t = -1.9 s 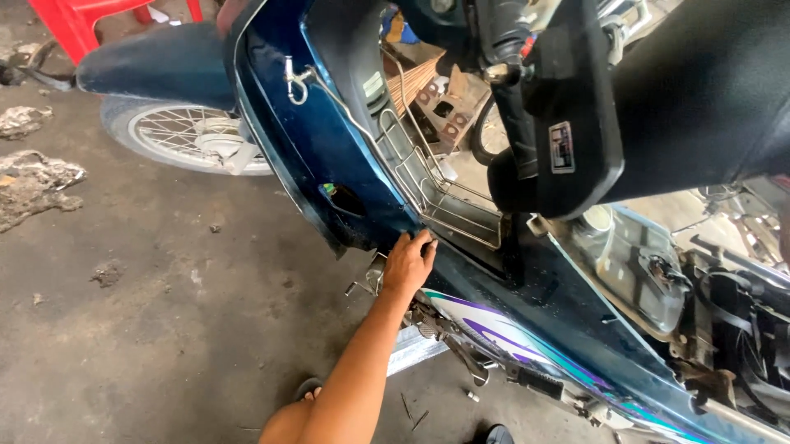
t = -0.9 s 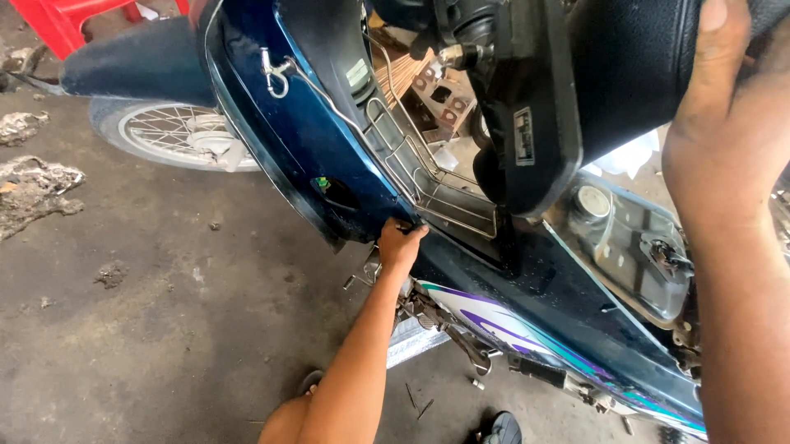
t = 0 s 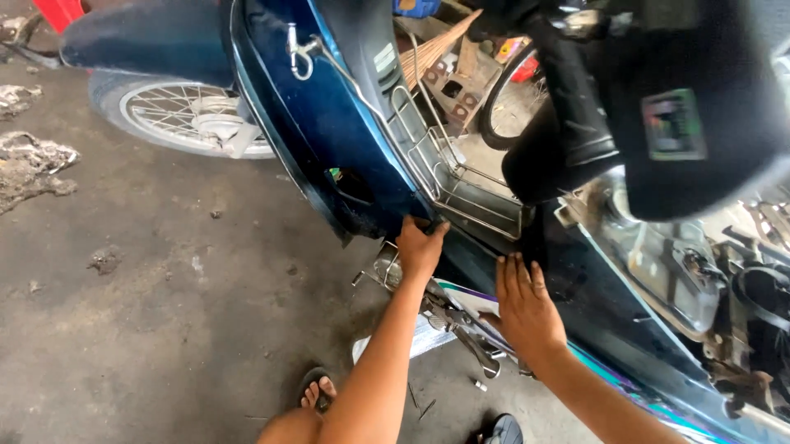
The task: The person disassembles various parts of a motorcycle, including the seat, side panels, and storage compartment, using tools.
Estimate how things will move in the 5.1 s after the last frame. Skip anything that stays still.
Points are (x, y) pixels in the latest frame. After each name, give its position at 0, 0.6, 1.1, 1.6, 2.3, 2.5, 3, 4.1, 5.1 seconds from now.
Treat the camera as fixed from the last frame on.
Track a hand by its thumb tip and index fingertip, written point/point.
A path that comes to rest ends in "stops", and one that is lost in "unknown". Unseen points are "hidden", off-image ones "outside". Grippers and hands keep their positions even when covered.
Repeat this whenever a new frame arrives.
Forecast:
dark blue side panel with decals: (636, 358) (637, 339) (653, 362) (647, 361) (655, 377) (658, 372) (667, 360) (623, 346) (641, 361)
left hand: (448, 222)/(427, 219) (453, 225)/(430, 222) (454, 225)/(429, 222) (450, 229)/(438, 226) (436, 182)/(430, 216) (471, 201)/(457, 224) (444, 212)/(444, 233) (519, 244)/(483, 208) (509, 233)/(473, 197)
right hand: (482, 313)/(501, 257) (466, 310)/(473, 248) (466, 284)/(468, 246) (467, 277)/(470, 245) (467, 282)/(475, 250) (469, 287)/(479, 251) (481, 294)/(486, 258) (573, 297)/(636, 239) (584, 294)/(639, 241)

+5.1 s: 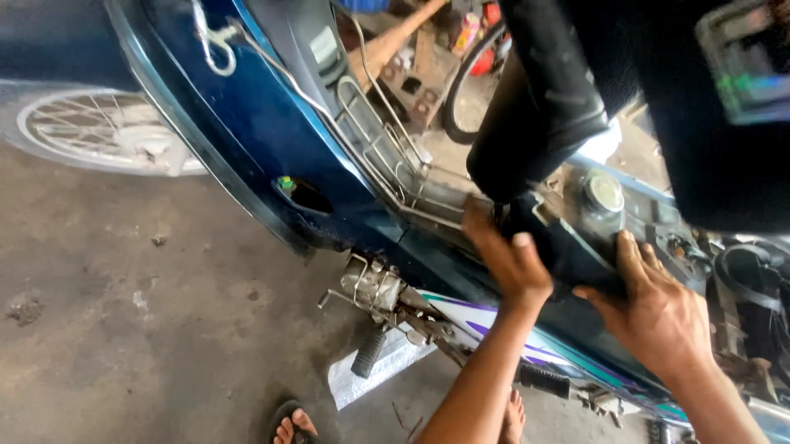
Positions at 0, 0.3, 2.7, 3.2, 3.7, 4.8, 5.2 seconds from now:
black motorcycle seat: (623, 49) (623, 49) (623, 49) (697, 107) (741, 140) outside outside
dark blue side panel with decals: (648, 364) (668, 366) (632, 351) (650, 363) (674, 380) (679, 389) (713, 422)
left hand: (494, 234)/(451, 196) (431, 237)/(406, 206) (590, 244)/(528, 193) (591, 272)/(528, 201) (574, 261)/(519, 216) (595, 310)/(561, 262) outside

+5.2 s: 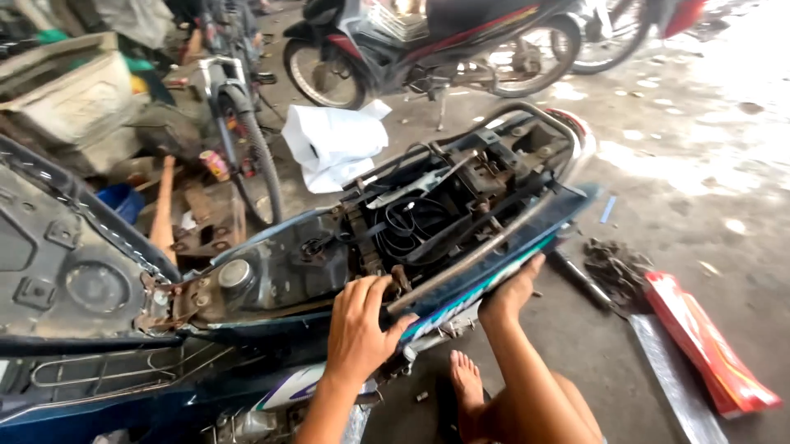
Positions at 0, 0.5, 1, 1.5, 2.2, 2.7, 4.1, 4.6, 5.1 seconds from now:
dark blue side panel with decals: (401, 327) (411, 311) (435, 311) (450, 296) (460, 287) (445, 292) (451, 283) (443, 281) (437, 275)
left hand: (415, 317)/(388, 284) (471, 278)/(450, 250) (496, 251)/(473, 250) (550, 203)/(520, 181) (537, 215)/(520, 192) (534, 205)/(503, 199) (531, 216)/(501, 202) (521, 156)/(525, 116) (511, 178)/(556, 128)
right hand: (538, 259)/(512, 246) (527, 260)/(502, 250) (529, 259)/(505, 250) (526, 256)/(503, 245) (527, 251)/(497, 238) (531, 246)/(507, 244) (549, 193)/(547, 190) (543, 192)/(541, 187) (540, 191)/(539, 184)

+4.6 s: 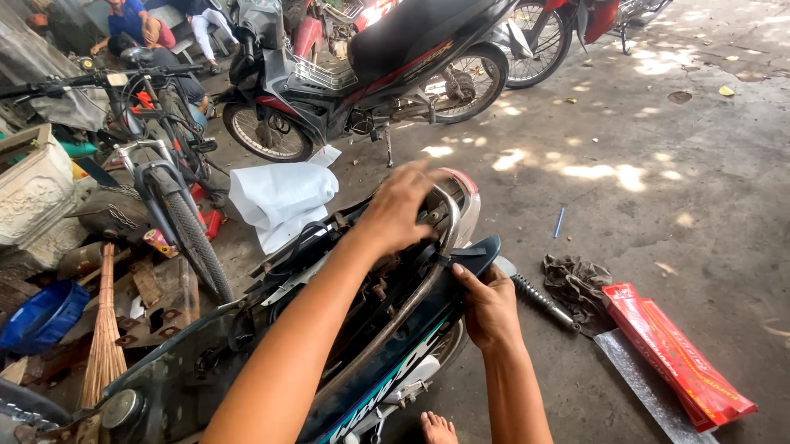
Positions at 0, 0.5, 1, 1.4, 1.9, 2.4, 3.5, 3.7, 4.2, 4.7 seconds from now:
dark blue side panel with decals: (358, 388) (350, 383) (353, 374) (349, 381) (349, 389) (352, 384) (342, 408) (341, 406) (344, 410) (373, 392)
left hand: (434, 225)/(432, 181) (430, 247)/(469, 187) (430, 242)/(464, 184) (430, 242)/(462, 183) (430, 241)/(416, 211) (424, 263)/(424, 273) (417, 270)/(406, 265) (418, 270)/(408, 266) (415, 278)/(408, 264) (413, 288)/(409, 272)
right hand: (459, 265)/(460, 255) (455, 265)/(458, 252) (457, 261)/(457, 249) (454, 255)/(450, 248) (455, 257)/(452, 251) (442, 295)/(480, 252) (436, 298)/(436, 297) (437, 300)/(432, 294) (434, 301)/(433, 291) (433, 307)/(434, 303)

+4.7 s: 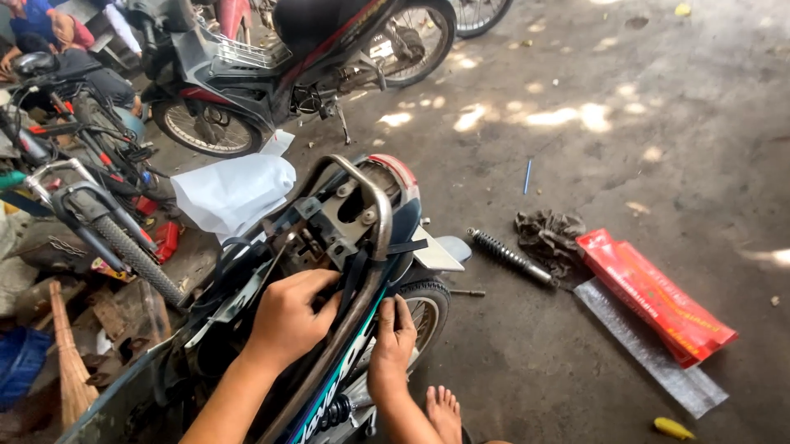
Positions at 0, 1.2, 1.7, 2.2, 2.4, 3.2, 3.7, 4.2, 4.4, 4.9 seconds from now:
dark blue side panel with decals: (315, 413) (414, 288) (416, 282) (418, 275) (422, 270) (349, 366) outside outside outside outside
right hand: (381, 302)/(387, 294) (407, 334)/(416, 296) unknown

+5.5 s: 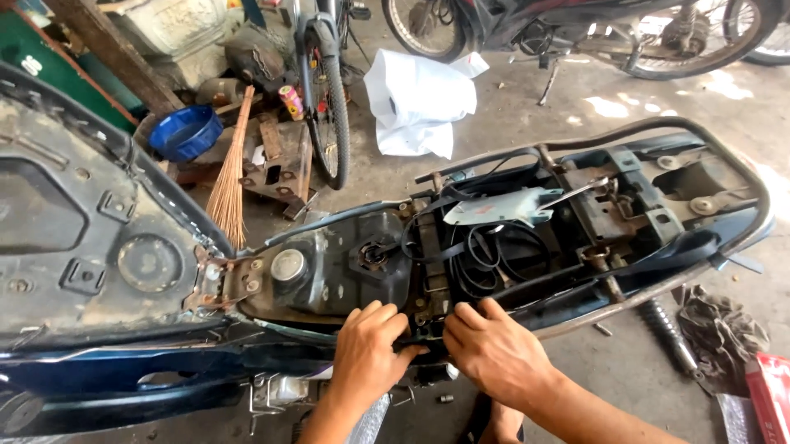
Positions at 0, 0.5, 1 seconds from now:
right hand: (457, 356)/(457, 338) (442, 354)/(452, 325) (491, 370)/(472, 332)

